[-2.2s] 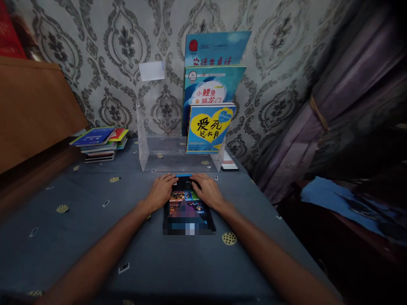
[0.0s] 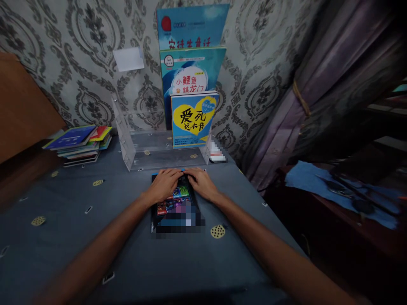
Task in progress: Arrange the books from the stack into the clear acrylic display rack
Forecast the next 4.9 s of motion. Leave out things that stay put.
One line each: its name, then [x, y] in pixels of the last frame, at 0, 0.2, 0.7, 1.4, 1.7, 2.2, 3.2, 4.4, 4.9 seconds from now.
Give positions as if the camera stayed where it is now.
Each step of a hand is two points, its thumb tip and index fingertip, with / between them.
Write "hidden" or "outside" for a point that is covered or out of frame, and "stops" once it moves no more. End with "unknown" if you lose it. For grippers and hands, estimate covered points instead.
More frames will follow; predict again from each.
left hand: [177, 180]/[185, 174] [177, 180]/[185, 175] [180, 181]/[187, 174] [185, 184]/[188, 178] [183, 189]/[190, 185] [181, 188]/[188, 183] [181, 193]/[190, 192] [185, 208]/[193, 201] [185, 211]/[194, 204]
right hand: [189, 177]/[181, 173] [190, 178]/[181, 175] [191, 179]/[183, 177] [194, 191]/[185, 186] [194, 190]/[185, 189] [191, 194]/[183, 190] [191, 191]/[189, 197] [193, 199]/[192, 206] [194, 203]/[192, 209]

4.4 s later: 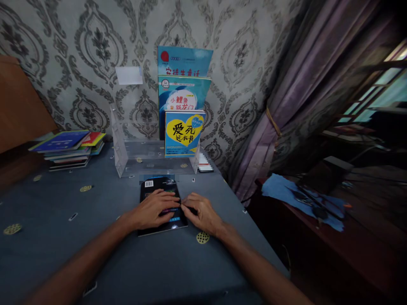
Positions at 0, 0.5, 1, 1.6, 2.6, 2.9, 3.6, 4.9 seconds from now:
blue children's book with Earth cover and black back: [162, 203] [162, 203] [162, 203] [162, 203] [155, 219] [153, 270] [161, 269] [160, 188]
left hand: [173, 214]/[181, 207] [173, 217]/[182, 210] [174, 219]/[182, 215] [174, 226]/[182, 223] [134, 261]/[145, 234] outside/[139, 283] [120, 249]/[129, 244] [141, 168]/[146, 174]
right hand: [181, 205]/[180, 212] [182, 208]/[180, 214] [183, 212]/[181, 218] [185, 223]/[179, 227] [182, 244]/[174, 228] [190, 302]/[179, 278] [203, 251]/[194, 238] [178, 167]/[177, 172]

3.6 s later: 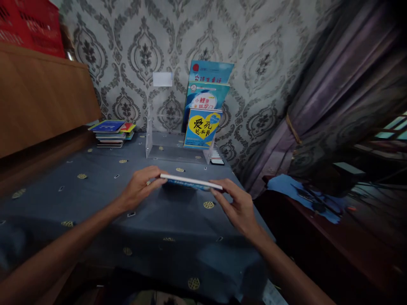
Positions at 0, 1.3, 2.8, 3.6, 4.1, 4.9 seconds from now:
blue children's book with Earth cover and black back: [190, 182] [184, 164] [182, 185] [182, 186] [182, 186] [165, 176]
left hand: [165, 177]/[167, 181] [172, 146]/[173, 152] [169, 168]/[172, 167] [174, 168]/[177, 168] [181, 168]/[181, 169] [189, 178]/[186, 171]
right hand: [213, 189]/[207, 184] [198, 149]/[196, 154] [192, 170]/[191, 167] [187, 171]/[184, 167] [190, 171]/[188, 166] [194, 166]/[190, 170]

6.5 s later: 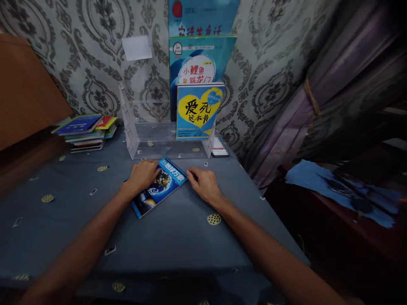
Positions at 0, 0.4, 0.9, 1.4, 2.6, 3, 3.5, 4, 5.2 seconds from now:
blue children's book with Earth cover and black back: [158, 186] [165, 187] [164, 186] [165, 183] [165, 185] [165, 187] [161, 185] [158, 167] [162, 165]
left hand: [160, 168]/[158, 168] [158, 168]/[153, 170] [181, 212]/[182, 199] [177, 212]/[180, 206] unknown
right hand: [188, 172]/[185, 175] [184, 170]/[180, 165] [184, 174]/[179, 169] [182, 178]/[178, 172] [176, 222]/[170, 177] [175, 223]/[169, 180] [176, 222]/[167, 180] [176, 193]/[180, 155] [183, 174]/[179, 169]

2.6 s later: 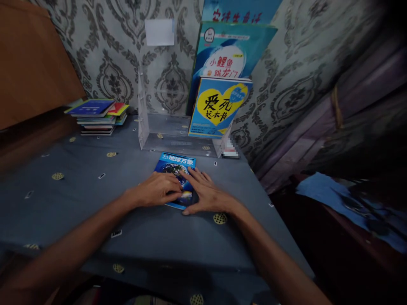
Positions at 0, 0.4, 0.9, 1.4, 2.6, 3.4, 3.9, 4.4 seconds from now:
blue children's book with Earth cover and black back: [174, 179] [174, 180] [170, 178] [169, 159] [175, 158] [175, 166] [193, 174] [205, 162]
right hand: [182, 216]/[179, 171] [181, 217]/[178, 174] [183, 217]/[177, 174] [185, 188]/[194, 150] [195, 170]/[191, 164] [199, 172]/[197, 175] [211, 165]/[205, 155] [220, 154]/[214, 149]

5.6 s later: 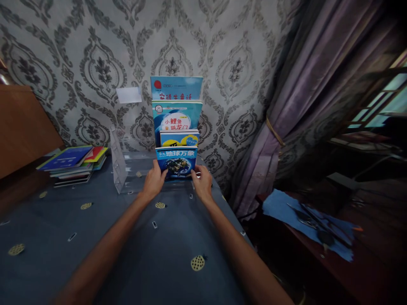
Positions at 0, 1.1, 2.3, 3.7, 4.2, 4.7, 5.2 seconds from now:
blue children's book with Earth cover and black back: [177, 164] [180, 169] [180, 169] [182, 171] stops
left hand: [166, 170]/[161, 163] [165, 176]/[159, 162] [165, 177]/[160, 159] outside/[183, 266] unknown
right hand: [192, 171]/[190, 168] [196, 177]/[193, 167] [195, 178]/[194, 167] [194, 180]/[195, 173] [194, 181]/[195, 173] [197, 187]/[200, 184] [178, 198]/[183, 206]

